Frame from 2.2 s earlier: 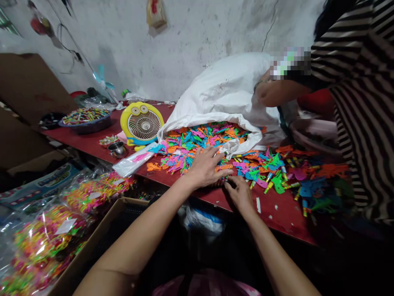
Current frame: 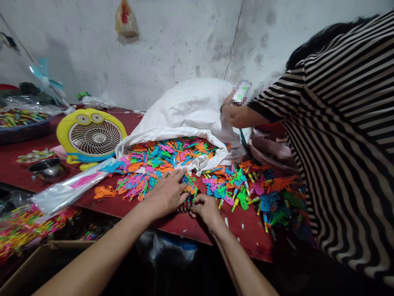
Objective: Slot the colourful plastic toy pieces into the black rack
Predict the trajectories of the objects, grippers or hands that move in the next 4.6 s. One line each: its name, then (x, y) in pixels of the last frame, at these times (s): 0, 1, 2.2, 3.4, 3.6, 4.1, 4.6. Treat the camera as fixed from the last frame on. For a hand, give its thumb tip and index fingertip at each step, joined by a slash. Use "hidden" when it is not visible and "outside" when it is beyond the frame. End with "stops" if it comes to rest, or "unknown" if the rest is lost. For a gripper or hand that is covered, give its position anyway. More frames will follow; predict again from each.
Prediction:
blue plastic toy piece: hidden hidden (220, 190) (180, 197) stops
left hand: (188, 193)/(187, 191) (188, 193)/(187, 191) (169, 199)/(181, 195) (171, 199)/(175, 195) (171, 197)/(173, 196) (172, 198)/(175, 196) (176, 199)/(178, 195)
right hand: (191, 206)/(194, 205) (192, 206)/(194, 205) (221, 187)/(219, 187) (175, 209)/(174, 215) (176, 210)/(175, 211) (176, 208)/(176, 207) (179, 208)/(188, 194)

